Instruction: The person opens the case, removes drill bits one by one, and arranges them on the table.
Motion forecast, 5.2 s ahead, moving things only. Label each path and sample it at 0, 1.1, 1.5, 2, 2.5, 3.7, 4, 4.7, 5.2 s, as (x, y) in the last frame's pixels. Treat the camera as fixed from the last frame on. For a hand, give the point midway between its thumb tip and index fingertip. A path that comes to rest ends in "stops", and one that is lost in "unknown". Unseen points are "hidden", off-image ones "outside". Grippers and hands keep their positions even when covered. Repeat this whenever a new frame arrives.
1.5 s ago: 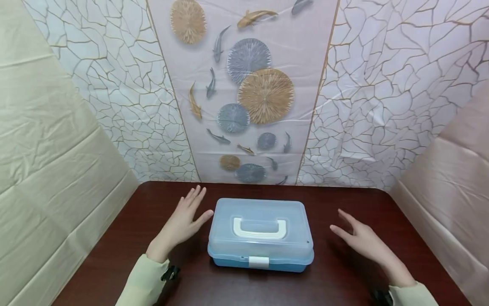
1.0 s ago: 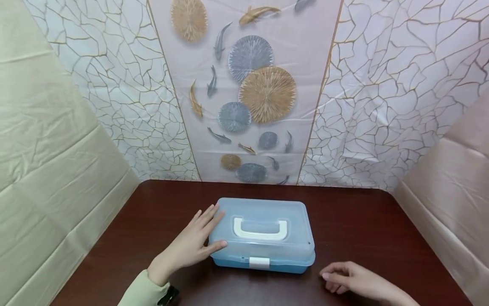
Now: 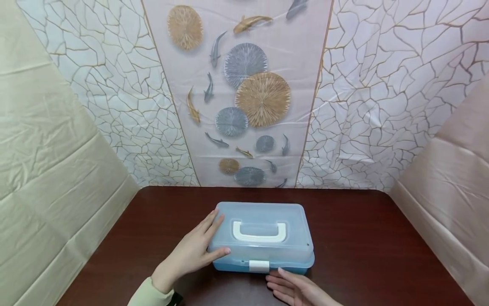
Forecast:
blue plastic tool case with translucent lid: (261, 238) (271, 234) stops
left hand: (231, 230) (242, 227) (241, 227) (242, 227) (241, 227) (242, 227) (242, 227) (246, 234) (245, 231)
right hand: (279, 271) (271, 262) (271, 264) (274, 259) (274, 261) (271, 279) stops

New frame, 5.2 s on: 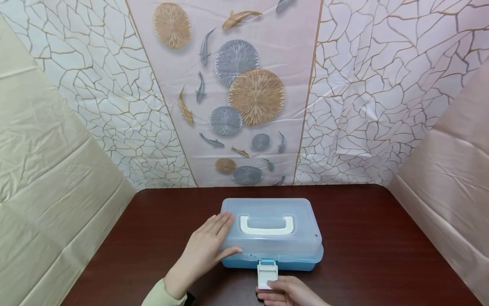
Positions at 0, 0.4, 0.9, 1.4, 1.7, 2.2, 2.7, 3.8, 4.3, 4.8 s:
left hand: (242, 232) (241, 222) (240, 208) (239, 190) (240, 181) (242, 169) (241, 164) unknown
right hand: (268, 282) (268, 287) (268, 290) (267, 294) (268, 297) (266, 298) (274, 303) (279, 305) (274, 301) (271, 299)

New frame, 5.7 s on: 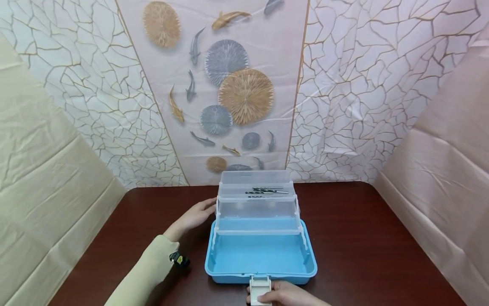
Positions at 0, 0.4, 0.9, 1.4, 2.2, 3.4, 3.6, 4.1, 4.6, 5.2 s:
left hand: (224, 200) (222, 212) (223, 232) (222, 245) unknown
right hand: (258, 292) (262, 293) (279, 291) (327, 261) (305, 240) stops

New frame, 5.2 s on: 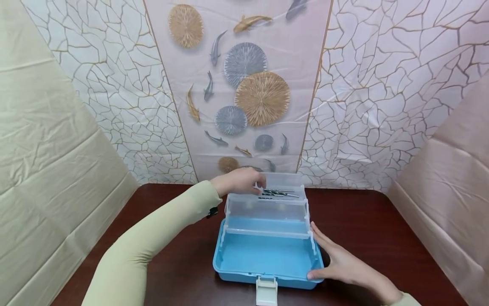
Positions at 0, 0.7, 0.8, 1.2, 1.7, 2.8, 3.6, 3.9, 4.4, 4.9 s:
dark metal drill bit: hidden hidden hidden (282, 194) (281, 192) (274, 187) (244, 172) (223, 162) (200, 151) (194, 166)
left hand: (268, 191) (269, 196) (269, 196) (269, 195) (271, 194) (268, 186) (239, 172) (221, 165) (200, 157) (195, 173)

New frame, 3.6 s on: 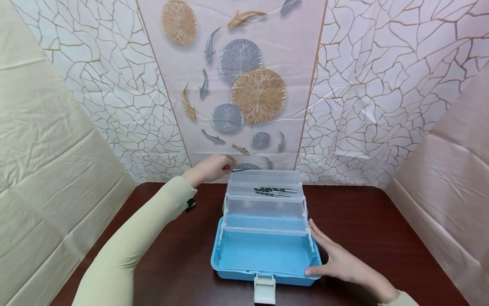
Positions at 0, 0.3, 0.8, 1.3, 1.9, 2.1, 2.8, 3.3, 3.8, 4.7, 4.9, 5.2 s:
dark metal drill bit: (241, 170) (220, 160) (197, 150) (191, 165) (188, 185) (188, 192) (188, 206) stops
left hand: (236, 171) (218, 164) (197, 156) (192, 172) (189, 191) (189, 197) (188, 210) stops

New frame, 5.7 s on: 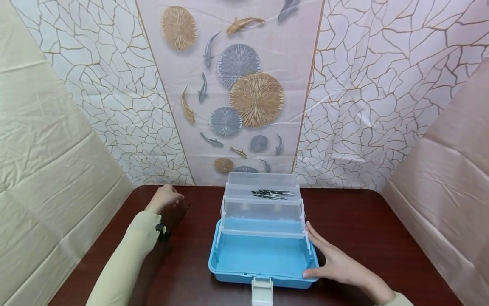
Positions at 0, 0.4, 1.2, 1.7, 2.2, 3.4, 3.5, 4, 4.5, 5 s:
left hand: (187, 199) (188, 188) (214, 171) (236, 161) (257, 168) (267, 195) stops

